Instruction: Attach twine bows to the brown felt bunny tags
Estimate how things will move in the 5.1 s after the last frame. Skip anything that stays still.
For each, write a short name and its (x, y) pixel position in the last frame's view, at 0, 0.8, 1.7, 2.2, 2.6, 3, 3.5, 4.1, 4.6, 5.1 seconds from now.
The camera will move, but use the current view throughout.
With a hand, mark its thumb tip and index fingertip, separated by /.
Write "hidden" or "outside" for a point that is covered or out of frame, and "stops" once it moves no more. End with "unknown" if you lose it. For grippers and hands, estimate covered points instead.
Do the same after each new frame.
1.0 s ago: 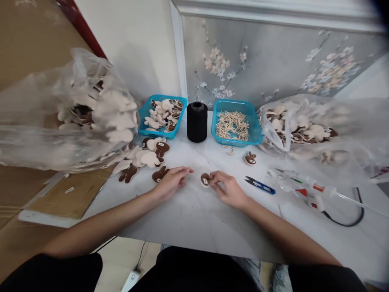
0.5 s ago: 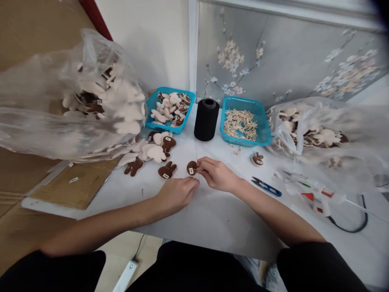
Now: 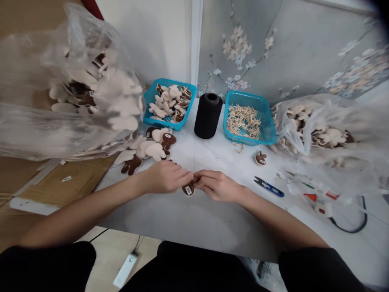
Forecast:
brown felt bunny tag: (189, 187) (195, 177) (202, 179) (208, 175) (207, 177) (210, 176) (207, 174) (206, 157) (208, 165) (209, 184)
left hand: (187, 177)/(191, 178) (198, 173)/(196, 178) (206, 177)/(204, 185) (208, 171)/(203, 172) (204, 169)/(199, 175) (198, 167)/(195, 172) (206, 170)/(202, 171) (206, 174)/(207, 167) (204, 171)/(206, 173) (208, 182)/(200, 179)
right hand: (200, 186)/(196, 191) (205, 181)/(204, 183) (207, 183)/(204, 186) (216, 178)/(213, 178) (213, 175)/(211, 178) (219, 176)/(217, 179) (211, 172)/(204, 165) (209, 158)/(214, 163) (214, 167)/(218, 168) (216, 182)/(217, 186)

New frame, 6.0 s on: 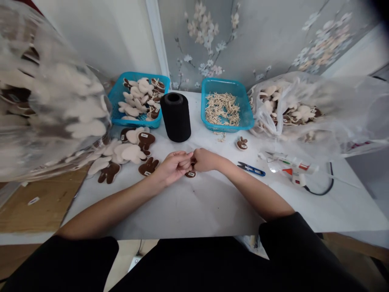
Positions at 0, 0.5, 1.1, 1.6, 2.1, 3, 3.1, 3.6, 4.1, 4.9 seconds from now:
brown felt bunny tag: (191, 170) (202, 168) (217, 165) (212, 163) (213, 165) (213, 166) (214, 169) (217, 172) (218, 172) (216, 168)
black thread spool: (176, 118) (176, 117) (191, 95) stops
left hand: (196, 154)/(177, 160) (180, 142)/(165, 144) (208, 139)/(200, 145) (216, 165)/(212, 166) (215, 167)/(209, 166) (218, 167)/(209, 167) (218, 171)/(213, 171) (215, 172)/(216, 172) (215, 171)/(214, 174) (208, 171)/(214, 172)
right hand: (195, 168)/(196, 170) (204, 168)/(207, 170) (219, 164)/(221, 166) (218, 164)/(216, 165) (217, 161)/(217, 169) (223, 168)/(217, 168) (224, 166)/(219, 168) (224, 166)/(221, 169) (230, 168)/(227, 170) (221, 181)/(219, 165)

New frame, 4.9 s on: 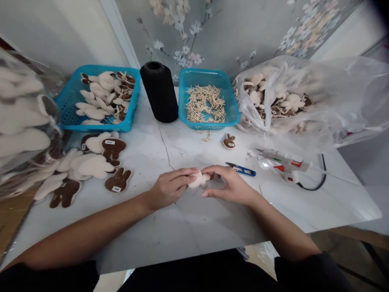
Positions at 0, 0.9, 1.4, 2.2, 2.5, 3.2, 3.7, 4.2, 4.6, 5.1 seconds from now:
brown felt bunny tag: (197, 179) (201, 188) (200, 194) (195, 176) (196, 176) (200, 178) (199, 177) (200, 180) (201, 182) (202, 184)
blue thread snips: (241, 169) (241, 169) (241, 169) (241, 169) (241, 169) (241, 170) (239, 167) (219, 182) (214, 185) (215, 185)
left hand: (188, 183)/(196, 184) (193, 187)/(202, 188) (193, 194)/(200, 197) (200, 177)/(187, 177) (196, 179)/(197, 170) (199, 182)/(202, 182) (196, 181)/(199, 182) (196, 180)/(199, 183) (198, 181)/(201, 183) (198, 183)/(200, 187)
right hand: (203, 196)/(201, 175) (208, 180)/(207, 181) (206, 184)/(208, 186) (203, 180)/(199, 180) (202, 176)/(200, 179) (238, 174)/(238, 166) (238, 172)/(243, 169) (227, 189)/(220, 181) (223, 189)/(214, 182) (225, 192)/(217, 184)

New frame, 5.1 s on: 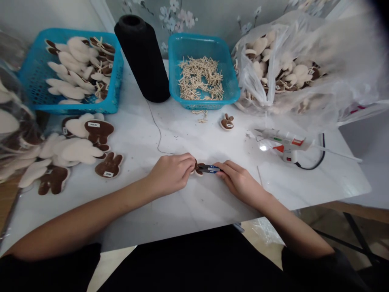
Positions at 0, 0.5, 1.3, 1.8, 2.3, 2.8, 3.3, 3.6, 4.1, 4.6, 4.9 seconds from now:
brown felt bunny tag: (196, 167) (197, 167) (194, 167) (194, 166) (189, 163) (190, 157) (195, 157) (192, 157) (190, 163) stops
blue thread snips: (209, 168) (208, 169) (209, 168) (220, 164) (202, 172) (211, 156) (210, 152) (218, 149) (209, 151) (201, 164) (200, 164)
left hand: (192, 166)/(194, 170) (192, 165)/(193, 166) (191, 159)/(193, 162) (179, 135)/(177, 135) (185, 168)/(189, 161) (189, 163)/(192, 152) (192, 163)/(197, 157) (189, 160)/(192, 164) (188, 164)/(193, 163) stops
right hand: (219, 174)/(211, 166) (217, 173)/(208, 168) (219, 172)/(212, 166) (211, 180)/(215, 161) (203, 172)/(197, 164) (200, 158)/(200, 160) (202, 153)/(202, 152) (219, 146)/(221, 161) (213, 153)/(207, 155) (207, 168)/(204, 164) (205, 167)/(202, 163)

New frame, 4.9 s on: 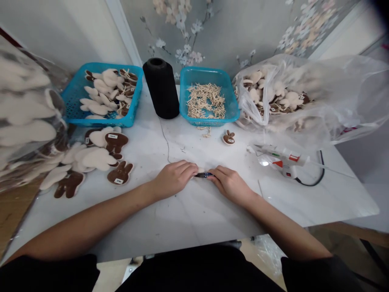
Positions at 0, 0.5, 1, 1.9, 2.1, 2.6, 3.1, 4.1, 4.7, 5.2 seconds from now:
brown felt bunny tag: (196, 173) (196, 174) (194, 172) (192, 156) (199, 154) (203, 161) (202, 169) (205, 166) (202, 165) (207, 172)
blue thread snips: (205, 174) (205, 176) (225, 164) (219, 183) stops
left hand: (195, 174)/(198, 174) (194, 173)/(197, 174) (184, 153)/(184, 155) (196, 162)/(197, 156) (204, 160)/(201, 154) (206, 170)/(200, 169) (201, 166)/(197, 175) (204, 163)/(201, 169) (205, 166)/(202, 168) (202, 167)/(202, 166)
right hand: (210, 178)/(207, 174) (209, 180)/(207, 175) (225, 167)/(222, 161) (221, 187)/(216, 178) (219, 187)/(215, 176) (207, 168)/(208, 165) (204, 168)/(207, 173) (209, 165)/(208, 168) (234, 168)/(238, 173) (209, 170)/(207, 168)

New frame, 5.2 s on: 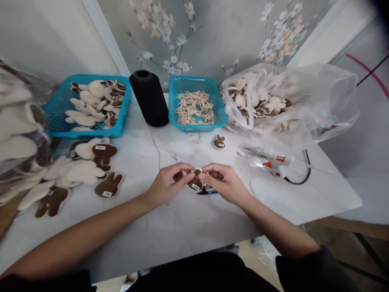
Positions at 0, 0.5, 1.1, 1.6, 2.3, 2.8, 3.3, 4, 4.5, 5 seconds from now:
brown felt bunny tag: (196, 180) (193, 168) (196, 167) (197, 168) (198, 169) (196, 167) (192, 166) (184, 161) stops
white hot glue gun: (272, 162) (272, 162) (264, 169) (233, 168) (233, 168) (252, 168) (269, 161) (262, 162) stops
small twine bow: hidden (195, 141) (195, 141) (195, 141) (195, 141) (195, 141) (195, 141) (195, 141) (196, 141) (203, 170)
left hand: (192, 175)/(193, 173) (192, 170)/(192, 165) (193, 170)/(190, 168) (194, 171)/(190, 170) (195, 171)/(191, 170) (192, 168)/(189, 167) (188, 168)/(186, 166) (181, 162)/(178, 162) (181, 162)/(179, 162) (181, 160)/(176, 156)
right hand: (198, 179)/(197, 175) (259, 174)/(275, 178) (250, 175)/(256, 184) (228, 177)/(242, 188) (229, 177)/(240, 186) (243, 173)/(251, 179) (261, 171)/(279, 169) (199, 140)/(201, 141) (201, 138)/(202, 141) (209, 168)/(208, 168)

